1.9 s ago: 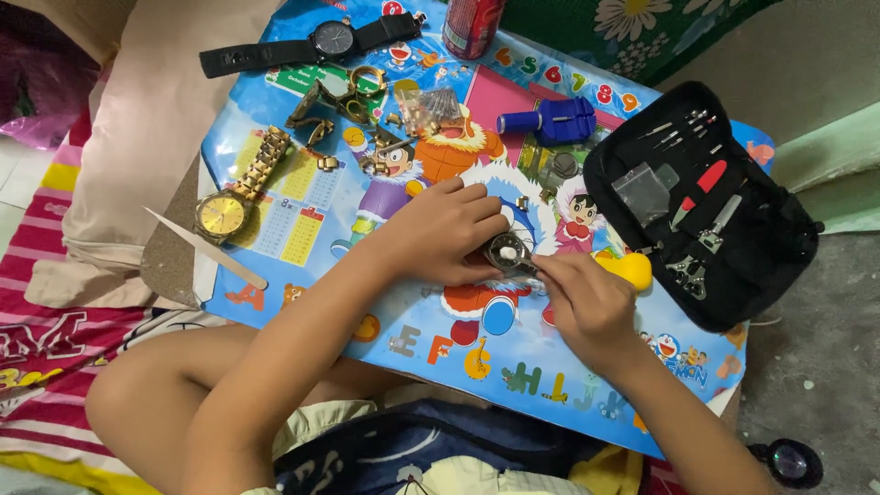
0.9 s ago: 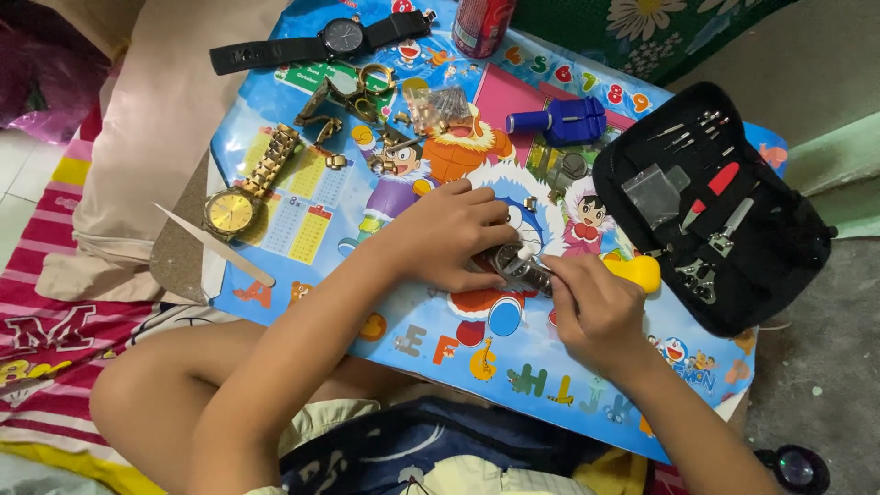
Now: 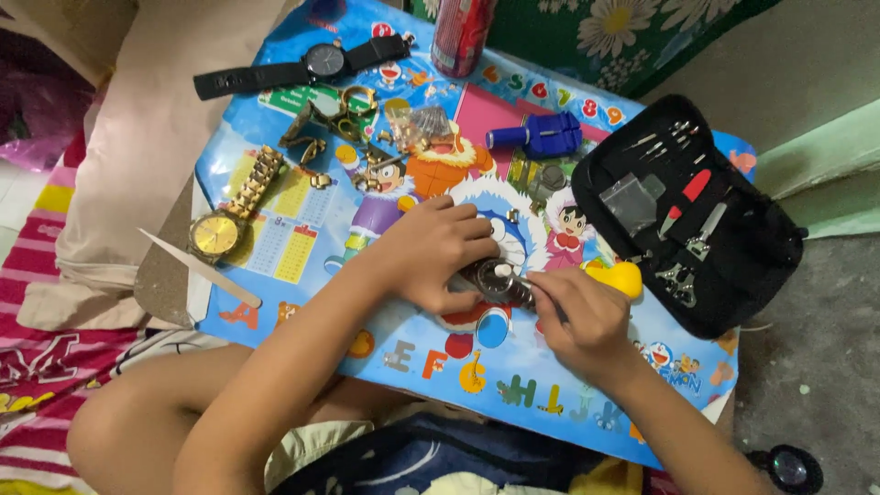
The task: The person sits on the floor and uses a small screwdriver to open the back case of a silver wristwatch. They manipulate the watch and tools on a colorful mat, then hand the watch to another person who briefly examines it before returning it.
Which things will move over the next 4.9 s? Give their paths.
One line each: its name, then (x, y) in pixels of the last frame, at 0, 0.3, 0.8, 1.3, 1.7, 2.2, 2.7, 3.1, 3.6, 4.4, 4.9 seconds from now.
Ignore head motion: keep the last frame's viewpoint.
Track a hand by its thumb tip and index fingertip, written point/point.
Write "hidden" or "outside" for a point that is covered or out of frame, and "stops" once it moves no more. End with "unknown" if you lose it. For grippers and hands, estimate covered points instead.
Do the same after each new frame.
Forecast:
silver wristwatch: (498, 281) (495, 280) (495, 279) (497, 279) (495, 277) (494, 277) (494, 280) (498, 283) (497, 288) (457, 221) (501, 237)
small metal watch hammer: (533, 287) (536, 283) (533, 281) (534, 280) (529, 282) (530, 283) (531, 282) (537, 285) (540, 294) (528, 271) (551, 279)
left hand: (479, 303)/(487, 253) (478, 303)/(490, 254) (479, 304)/(492, 255) (481, 302)/(491, 255) (480, 301)/(490, 253) (479, 302)/(488, 254) (477, 304)/(487, 257) (487, 298)/(487, 261) (482, 295)/(482, 265) (450, 199)/(434, 178) (487, 258)/(496, 199)
right hand: (532, 284)/(528, 277) (535, 285)/(532, 274) (532, 286)/(529, 272) (534, 284)/(532, 270) (528, 286)/(524, 273) (532, 288)/(527, 273) (530, 284)/(524, 267) (537, 287)/(527, 273) (543, 295)/(532, 282) (531, 274)/(526, 265) (515, 293)/(518, 268)

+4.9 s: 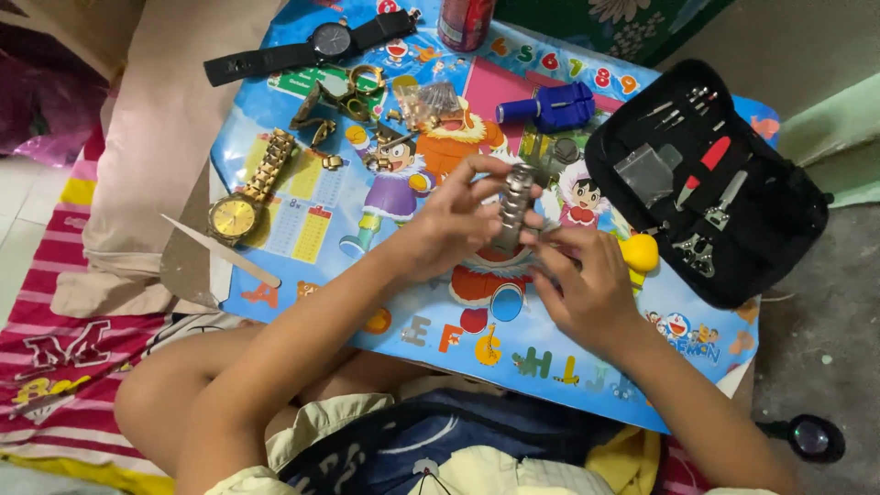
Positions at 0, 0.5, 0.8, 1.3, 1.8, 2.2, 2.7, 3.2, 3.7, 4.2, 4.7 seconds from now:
silver wristwatch: (513, 209) (559, 230) (550, 225) (547, 237) (551, 244) (558, 243) (538, 245) (506, 237) (512, 256) (535, 258) (526, 261)
left hand: (499, 230)/(508, 170) (510, 273)/(536, 209) (508, 276)/(538, 218) (538, 252)/(531, 216) (537, 245)/(539, 214) (532, 225)/(539, 210) (536, 247)/(529, 241) (487, 191)/(503, 205) (462, 176)/(485, 206) (518, 255)/(530, 258) (503, 259)/(514, 257)
right hand: (529, 266)/(531, 240) (543, 269)/(575, 237) (528, 264)/(553, 243) (526, 258)/(549, 255) (534, 271)/(560, 235) (551, 265)/(560, 222) (572, 261)/(585, 217) (547, 285)/(543, 258) (533, 310)/(530, 281) (563, 276)/(548, 278) (553, 276)/(556, 274)

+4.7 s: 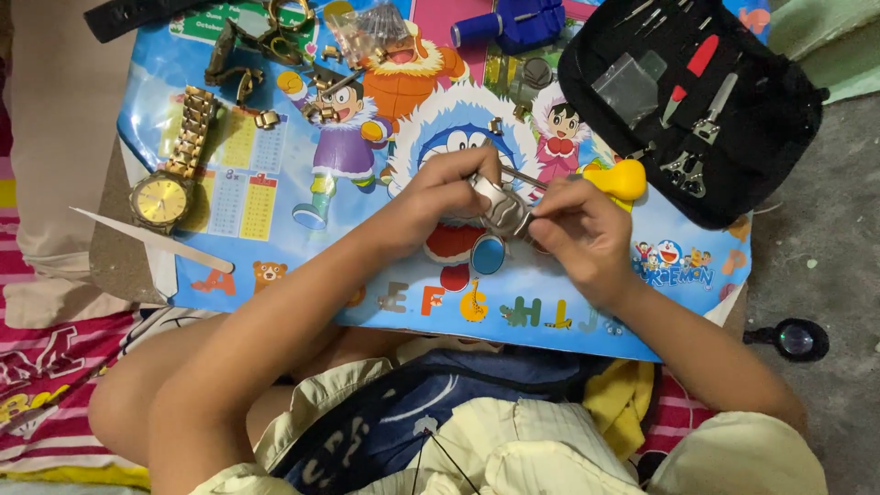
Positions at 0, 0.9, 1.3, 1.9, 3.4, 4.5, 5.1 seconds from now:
silver wristwatch: (502, 209) (499, 212) (505, 205) (510, 207) (510, 209) (506, 223) (469, 205)
left hand: (476, 210)/(488, 206) (483, 212)/(489, 213) (496, 205)/(495, 208) (507, 214)/(499, 209) (484, 190)/(496, 199) (494, 210)/(473, 230) (456, 151)/(453, 186)
right hand: (533, 222)/(537, 219) (525, 221)/(527, 221) (541, 203)/(544, 204) (540, 202)/(541, 198) (515, 245)/(538, 234) (524, 257)/(554, 249) (507, 247)/(492, 255)

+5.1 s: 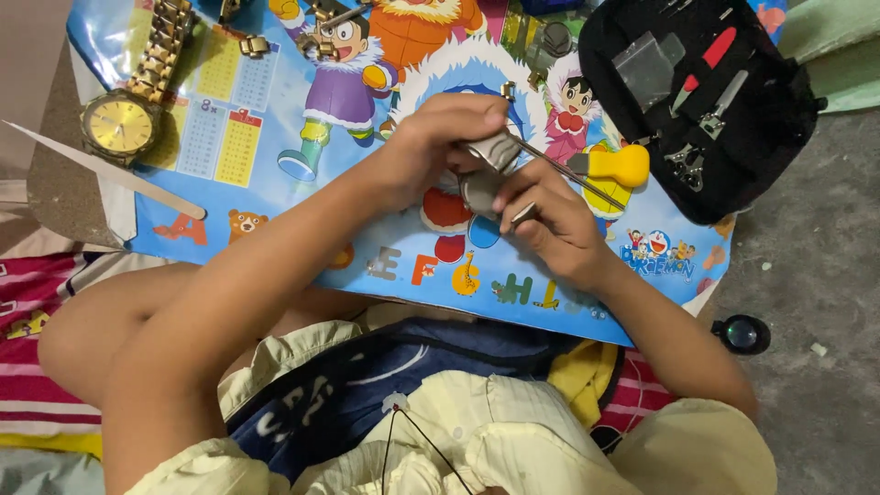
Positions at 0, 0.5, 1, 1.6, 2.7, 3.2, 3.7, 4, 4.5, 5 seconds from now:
silver wristwatch: (490, 176) (511, 183) (510, 178) (512, 175) (510, 212) (522, 213) (513, 207) (516, 212) (513, 218) (507, 217)
left hand: (489, 114)/(478, 153) (509, 136)/(509, 178) (508, 138)/(507, 170) (515, 153)/(482, 164) (507, 203)/(468, 216) (495, 218)/(454, 220) (487, 214)/(452, 206) (497, 216)/(465, 207) stops
right hand: (525, 226)/(501, 232) (531, 199)/(520, 212) (533, 185)/(519, 208) (522, 200)/(517, 199) (523, 217)/(534, 230) (523, 199)/(519, 197) (543, 26)/outside (536, 11)/outside outside outside

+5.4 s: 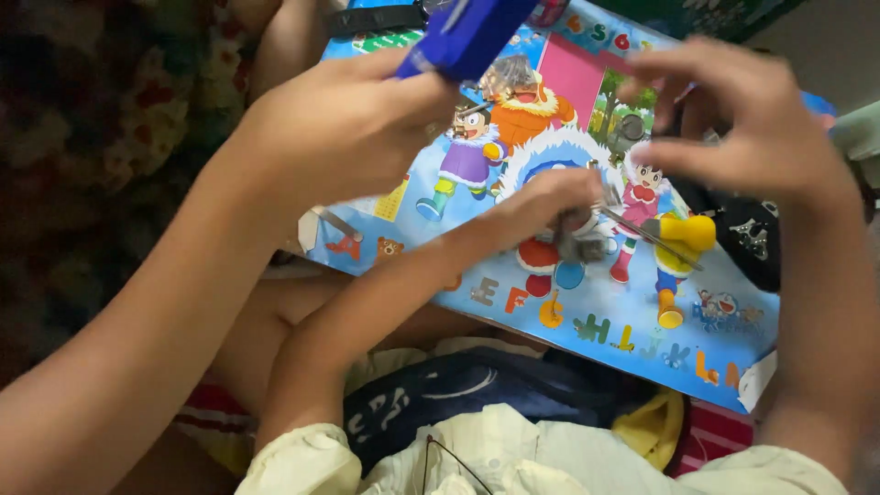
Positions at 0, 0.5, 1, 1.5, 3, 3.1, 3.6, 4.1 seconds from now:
silver wristwatch: (582, 237) (543, 215) (552, 223) (608, 226) (569, 213) (567, 213) (593, 229) (576, 237)
left hand: (592, 194)/(594, 206) (560, 150)/(532, 171) (543, 141)/(520, 172) (610, 174)/(615, 197) (571, 141)/(574, 165) (571, 145)/(573, 162) (614, 204)/(599, 222) (596, 206)/(589, 222)
right hand: (645, 163)/(637, 64) (544, 263)/(563, 210) (559, 247)/(573, 218) (646, 227)/(626, 211) (578, 248)/(581, 233) (578, 250)/(579, 225) (595, 245)/(620, 199) (581, 275)/(595, 216)

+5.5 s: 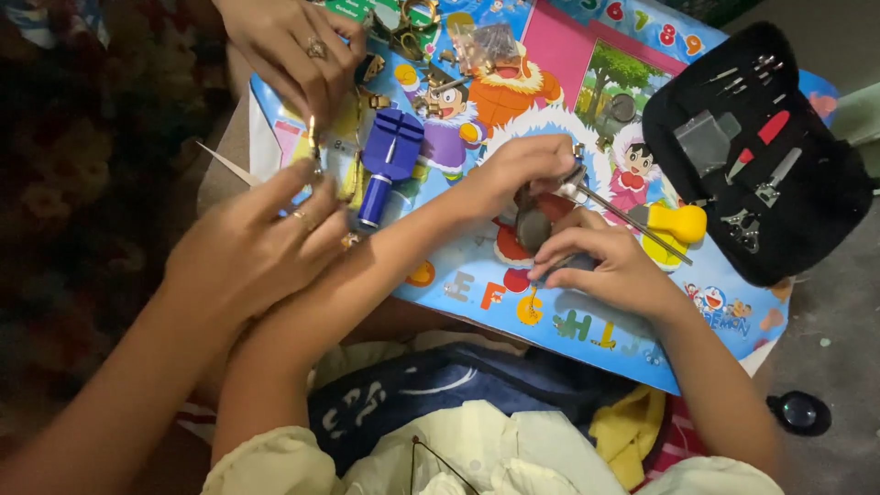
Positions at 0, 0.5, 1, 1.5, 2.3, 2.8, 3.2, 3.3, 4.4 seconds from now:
silver wristwatch: (536, 224) (526, 204) (528, 200) (591, 234) (564, 215) (562, 215) (567, 219) stops
left hand: (563, 158)/(556, 182) (544, 128)/(543, 156) (538, 116)/(540, 145) (593, 200)/(584, 223) (581, 164)/(584, 193) (578, 166)/(585, 191) (580, 186)/(578, 204) (580, 187)/(579, 206) (577, 210)/(569, 220)
right hand: (545, 284)/(539, 261) (547, 253)/(542, 232) (563, 239)/(561, 219) (656, 201)/(634, 202) (585, 238)/(592, 195) (578, 238)/(593, 210) (587, 228)/(598, 208) (592, 227)/(603, 205) (578, 231)/(592, 230)

